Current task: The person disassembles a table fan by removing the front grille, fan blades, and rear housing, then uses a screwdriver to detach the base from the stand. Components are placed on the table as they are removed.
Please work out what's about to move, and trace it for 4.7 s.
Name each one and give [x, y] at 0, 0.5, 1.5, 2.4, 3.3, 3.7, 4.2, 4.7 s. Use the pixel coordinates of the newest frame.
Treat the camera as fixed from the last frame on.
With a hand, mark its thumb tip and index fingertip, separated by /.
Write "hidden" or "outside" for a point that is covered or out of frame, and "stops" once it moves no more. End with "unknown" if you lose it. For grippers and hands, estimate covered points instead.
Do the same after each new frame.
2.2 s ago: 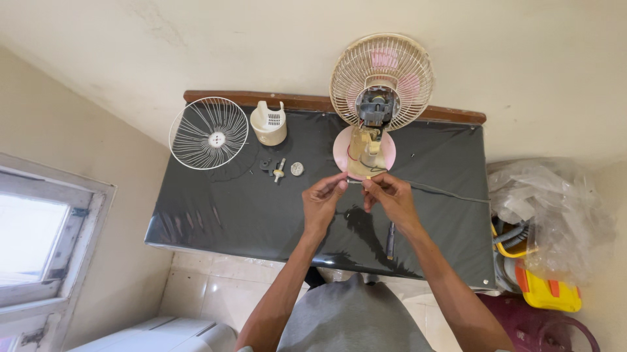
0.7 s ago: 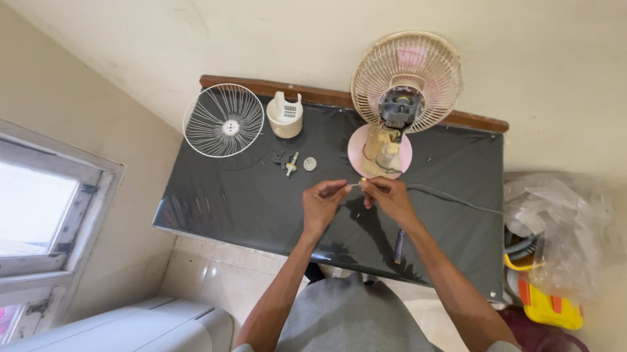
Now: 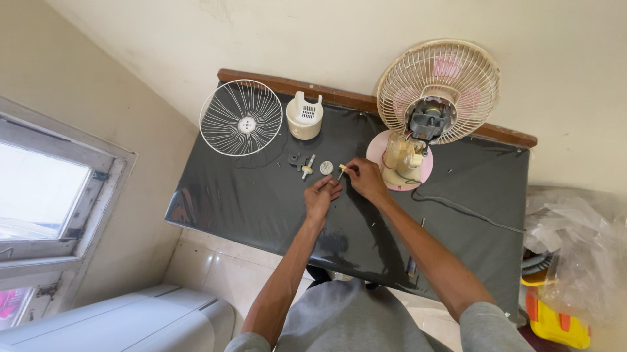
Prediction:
pink and cream table fan: [423, 127] [423, 127] [431, 135] [432, 138] [438, 142] [437, 137] [435, 137] [436, 143]
left hand: [331, 181]/[332, 175] [333, 184]/[335, 181] [419, 165]/[417, 152] [427, 171]/[421, 150] [429, 175]/[424, 153] [429, 166]/[426, 147] [430, 168]/[426, 149] [430, 172]/[424, 154]
right hand: [345, 169]/[348, 166] [347, 169]/[350, 165] [414, 177]/[429, 160] [413, 185]/[432, 166] [413, 188]/[430, 169] [410, 189]/[431, 166] [414, 191]/[431, 167] [410, 192]/[427, 171]

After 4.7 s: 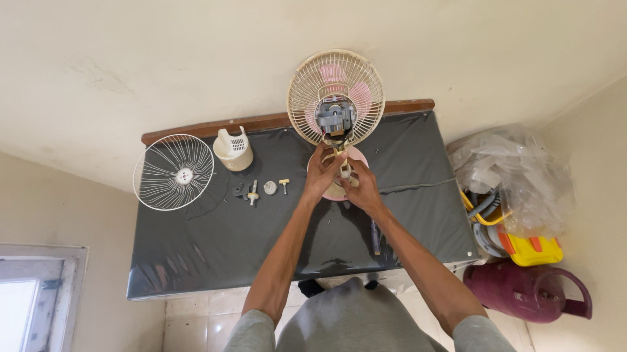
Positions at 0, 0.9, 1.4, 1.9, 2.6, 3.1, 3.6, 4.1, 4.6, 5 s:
pink and cream table fan: [336, 129] [341, 157] [339, 162] [342, 165] [344, 167] [341, 177] [339, 184] [342, 185] [345, 188] [335, 186]
purple-handled screwdriver: [375, 234] [375, 234] [375, 234] [375, 234] [375, 234] [375, 234] [375, 234] [375, 234] [381, 243] [391, 232]
left hand: [345, 155]/[336, 142] [343, 168]/[338, 166] [342, 161]/[338, 165] [341, 158]/[339, 165] [332, 178]/[337, 171] [316, 216]/[334, 215] [328, 250]/[333, 226] [318, 247]/[323, 234] [324, 247]/[324, 236] [335, 241]/[333, 228]
right hand: [338, 178]/[344, 155] [341, 205]/[349, 182] [345, 200]/[351, 180] [348, 195]/[353, 175] [354, 187]/[358, 175] [348, 188]/[352, 179] [345, 191]/[352, 185] [415, 212]/[412, 205] [379, 245]/[388, 239] [390, 237]/[396, 235]

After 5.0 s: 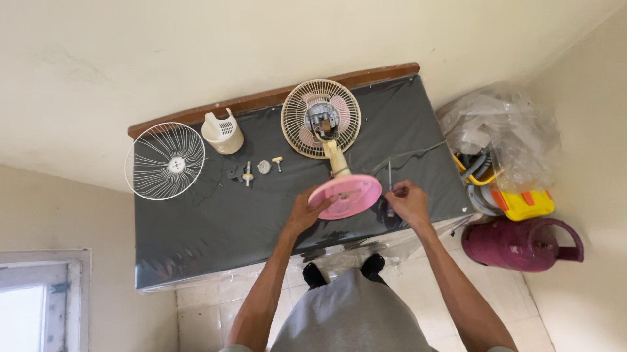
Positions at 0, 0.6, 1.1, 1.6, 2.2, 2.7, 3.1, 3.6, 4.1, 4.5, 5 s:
pink and cream table fan: [330, 146] [331, 149] [333, 154] [330, 152] [331, 162] stops
purple-handled screwdriver: [390, 190] [383, 177] [384, 186] [377, 181] [383, 193] [387, 202] [385, 204] [386, 201] [386, 207] [381, 207] [381, 207]
left hand: [335, 199]/[332, 188] [331, 173]/[327, 176] [329, 176]/[327, 169] [329, 176]/[326, 172] [334, 189]/[329, 179] [337, 194]/[331, 184] [336, 195]/[331, 184] [339, 200]/[331, 185] [342, 209]/[336, 192] stops
right hand: [388, 192]/[394, 190] [383, 183]/[384, 171] [383, 187]/[378, 170] [376, 179]/[373, 166] [385, 193]/[382, 178] [387, 197]/[383, 183] [383, 202]/[382, 187] [389, 200]/[384, 188] [391, 208]/[384, 197] [381, 210]/[380, 197] [382, 208]/[375, 193]

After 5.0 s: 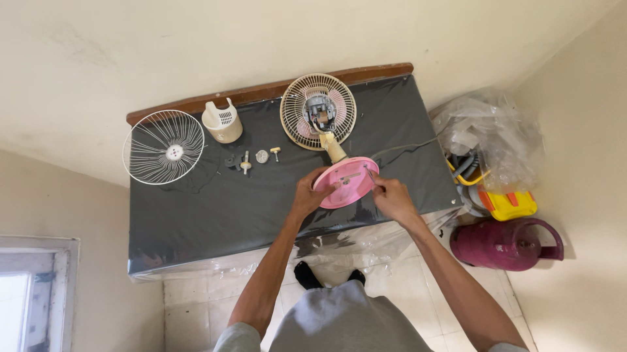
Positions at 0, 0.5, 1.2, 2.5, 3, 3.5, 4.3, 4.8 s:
purple-handled screwdriver: [375, 182] [374, 182] [383, 192] [380, 192] [376, 194] [372, 198] [378, 195] [377, 194]
right hand: [376, 185]/[369, 171] [374, 185]/[366, 171] [376, 177]/[364, 167] [376, 178]/[365, 168] [370, 172]/[361, 178] [364, 181]/[362, 173] [369, 173]/[360, 175] [365, 179]/[363, 170]

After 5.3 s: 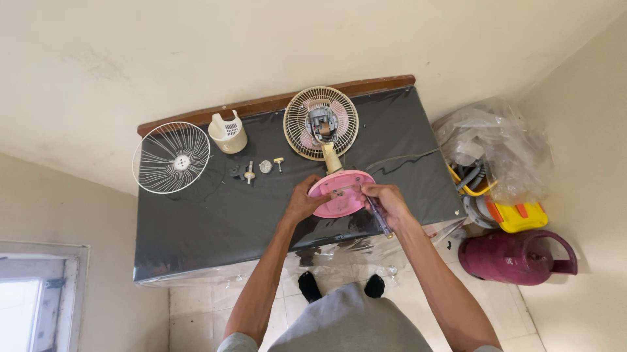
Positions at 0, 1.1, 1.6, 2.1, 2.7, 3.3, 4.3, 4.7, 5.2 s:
purple-handled screwdriver: [376, 210] [375, 208] [374, 208] [376, 202] [370, 188] [397, 192] [400, 204] [390, 196] [348, 201]
small metal screw: hidden hidden hidden hidden [360, 180] [386, 186] hidden hidden [388, 189]
right hand: [365, 189]/[358, 189] [367, 184]/[354, 191] [360, 186]/[357, 187] [360, 180]/[362, 188] [358, 183]/[365, 183] [385, 188]/[391, 185] [396, 197]/[393, 195] [379, 195]/[376, 186] [344, 204]/[337, 184]

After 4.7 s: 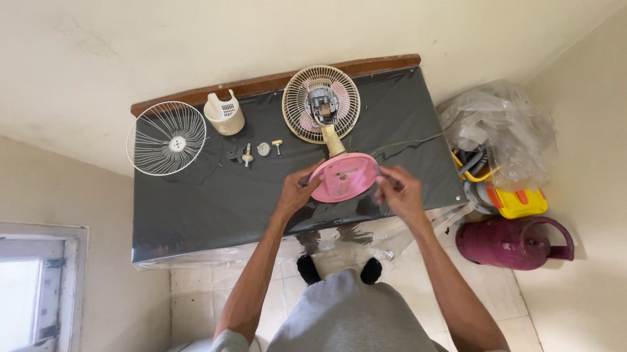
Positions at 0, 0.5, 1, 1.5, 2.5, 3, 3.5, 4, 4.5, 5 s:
purple-handled screwdriver: [390, 180] [347, 184] [347, 184] [345, 184] [344, 185] [358, 201] stops
right hand: [379, 179]/[376, 169] [343, 187]/[336, 167] [343, 187]/[336, 167] [344, 193]/[340, 169] [341, 188]/[341, 178] [347, 179]/[338, 186] [347, 177]/[337, 182] [345, 175]/[336, 181] [344, 170]/[335, 177] [338, 176]/[340, 175]

